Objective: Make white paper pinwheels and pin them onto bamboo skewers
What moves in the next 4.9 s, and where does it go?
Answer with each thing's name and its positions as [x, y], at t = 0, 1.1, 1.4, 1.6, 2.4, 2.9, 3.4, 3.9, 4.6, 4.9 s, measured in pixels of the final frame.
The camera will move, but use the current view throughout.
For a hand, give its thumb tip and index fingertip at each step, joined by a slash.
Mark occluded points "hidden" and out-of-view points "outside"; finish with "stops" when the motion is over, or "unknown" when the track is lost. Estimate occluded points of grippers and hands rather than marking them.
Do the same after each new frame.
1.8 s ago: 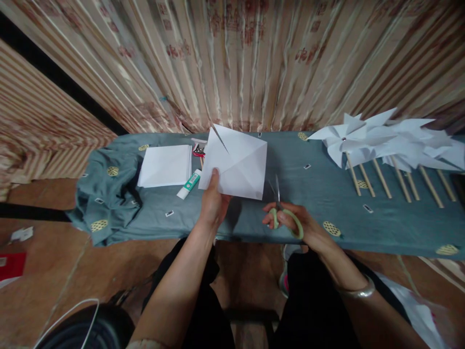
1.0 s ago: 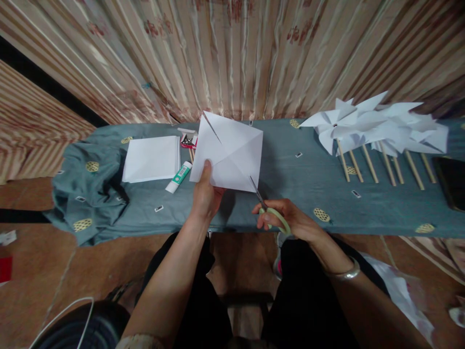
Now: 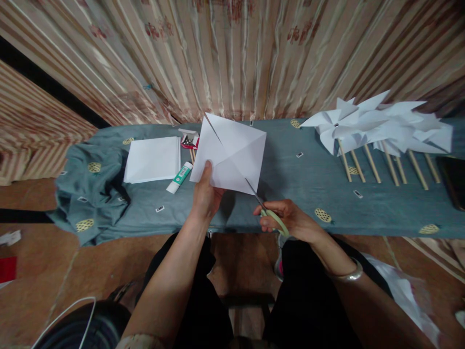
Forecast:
creased white paper square: [230, 156] [234, 157] [234, 157] [234, 157] [239, 160] [238, 159] [241, 161] [240, 161] [241, 162] [243, 164]
left hand: [210, 159]/[212, 152] [225, 165]/[221, 158] [224, 164]/[220, 157] [224, 165]/[220, 159] [230, 168]/[227, 159] [230, 168]/[226, 160] [232, 169]/[228, 161] [235, 170]/[229, 163] [243, 175]/[230, 159] [241, 177]/[229, 160]
right hand: [254, 225]/[255, 219] [256, 224]/[256, 216] [256, 223]/[256, 216] [256, 223]/[256, 216] [255, 224]/[256, 214] [255, 224]/[257, 215] [254, 222]/[252, 208] [253, 221]/[255, 211] [254, 220]/[253, 209] [257, 224]/[256, 214]

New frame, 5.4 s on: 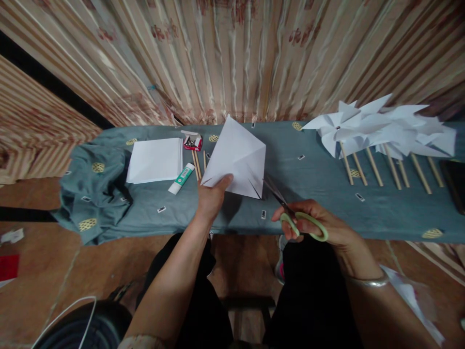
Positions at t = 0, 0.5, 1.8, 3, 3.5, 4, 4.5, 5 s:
creased white paper square: [237, 160] [242, 164] [247, 166] [248, 164] [248, 164] [249, 165] [244, 164] [279, 186]
green-handled scissors: [290, 211] [275, 212] [272, 207] [271, 207] [270, 206] [271, 209] [327, 204] [325, 181]
left hand: [236, 174]/[226, 169] [241, 179]/[231, 163] [244, 184]/[237, 173] [246, 182]/[235, 169] [246, 183]/[236, 170] [245, 182]/[236, 170] [234, 177]/[228, 168] [267, 180]/[263, 180]
right hand: [297, 228]/[274, 222] [268, 226]/[263, 223] [261, 222]/[260, 219] [259, 221]/[258, 217] [258, 220]/[260, 218] [259, 221]/[258, 218] [330, 209]/[298, 202] [304, 185]/[304, 178]

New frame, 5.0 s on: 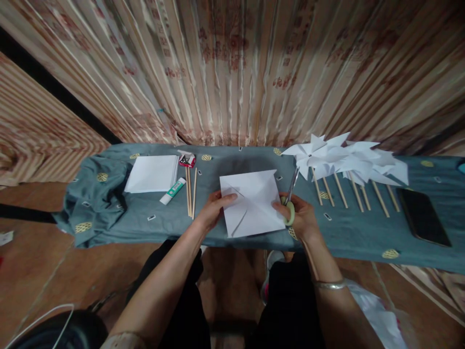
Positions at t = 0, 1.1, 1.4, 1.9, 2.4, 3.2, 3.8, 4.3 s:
creased white paper square: [251, 203] [201, 174] [203, 174] [207, 175] stops
green-handled scissors: [289, 201] [237, 225] stops
left hand: [239, 197]/[239, 197] [203, 186]/[191, 170] [205, 185]/[193, 169] [209, 188]/[195, 168] [210, 187]/[194, 168] [210, 188]/[197, 171] stops
right hand: [271, 203]/[275, 197] [223, 235]/[225, 226] [222, 231]/[224, 229] [223, 235]/[225, 229] [225, 233]/[225, 227] [225, 234]/[225, 230] [224, 237]/[227, 231] [223, 239]/[228, 231]

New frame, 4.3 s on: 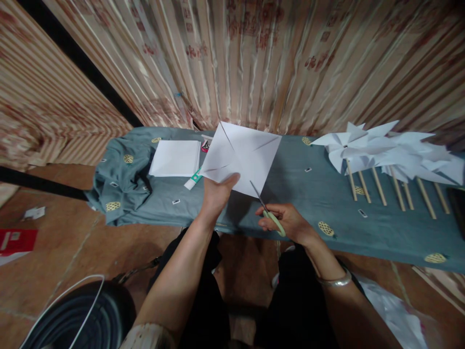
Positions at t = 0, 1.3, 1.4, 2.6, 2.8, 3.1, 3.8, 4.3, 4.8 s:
creased white paper square: [240, 159] [250, 166] [250, 166] [255, 170] [255, 170] [256, 171] [257, 170] [257, 170] [252, 173]
left hand: [241, 173]/[229, 156] [250, 180]/[243, 165] [251, 180]/[243, 166] [255, 184]/[246, 171] [255, 185]/[246, 171] [256, 185]/[246, 171] [255, 184]/[248, 173] [256, 184]/[249, 172] [252, 183]/[245, 172]
right hand: [256, 226]/[257, 219] [256, 220]/[255, 214] [256, 220]/[255, 214] [256, 217]/[257, 217] [256, 217]/[257, 217] [255, 216]/[259, 219] [256, 216]/[257, 217] [256, 217]/[258, 217] [261, 229]/[263, 224]

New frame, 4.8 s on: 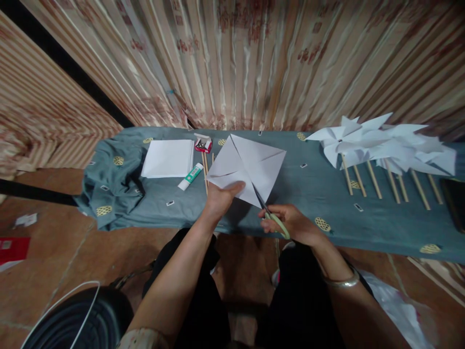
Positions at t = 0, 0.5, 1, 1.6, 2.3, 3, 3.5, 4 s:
creased white paper square: [246, 171] [259, 180] [255, 185] [256, 187] [254, 183] stops
green-handled scissors: [268, 211] [308, 196] [305, 187] [300, 191] [304, 189] stops
green and white glue stick: [191, 176] [191, 176] [191, 176] [191, 176] [192, 175] [267, 189] [280, 173] [265, 176]
white glue stick cap: [183, 185] [183, 185] [183, 185] [183, 185] [182, 183] [243, 198] hidden hidden
left hand: [247, 182]/[239, 170] [256, 190]/[251, 177] [242, 191]/[224, 161] [255, 207]/[259, 193] [188, 182]/[186, 176] [253, 202]/[252, 194] [244, 198]/[256, 188] [247, 200]/[259, 191]
right hand: [257, 228]/[259, 223] [306, 206]/[312, 193] [303, 195]/[312, 183] [300, 194]/[308, 186] [268, 192]/[268, 184] [270, 188]/[268, 185] [274, 176]/[277, 172] [259, 182]/[260, 175]

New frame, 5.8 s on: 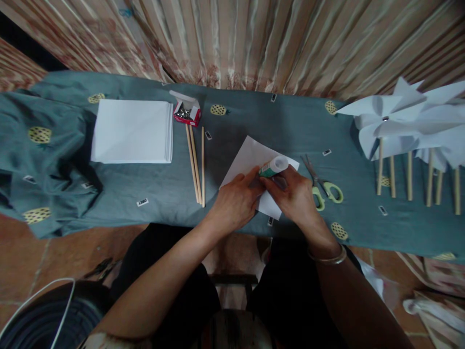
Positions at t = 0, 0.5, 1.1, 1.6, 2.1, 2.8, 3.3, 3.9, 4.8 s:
green and white glue stick: [273, 168] [275, 169] [275, 172] [278, 169] [274, 168] [322, 157] [303, 175] [285, 192] [197, 171]
white glue stick cap: hidden hidden hidden hidden hidden hidden [245, 186] [255, 202] [180, 188]
left hand: [256, 195]/[268, 187] [257, 196]/[265, 189] [255, 197]/[265, 188] [256, 197]/[266, 187] [256, 196]/[266, 188] [251, 197]/[265, 185] [251, 196]/[261, 173] [255, 208]/[258, 169] [193, 189]/[191, 174]
right hand: [263, 179]/[263, 174] [265, 181]/[266, 177] [265, 183]/[267, 179] [267, 181]/[269, 177] [265, 179]/[266, 173] [314, 161]/[302, 159] [304, 175]/[294, 177] [281, 204]/[274, 192] [284, 202]/[281, 192]

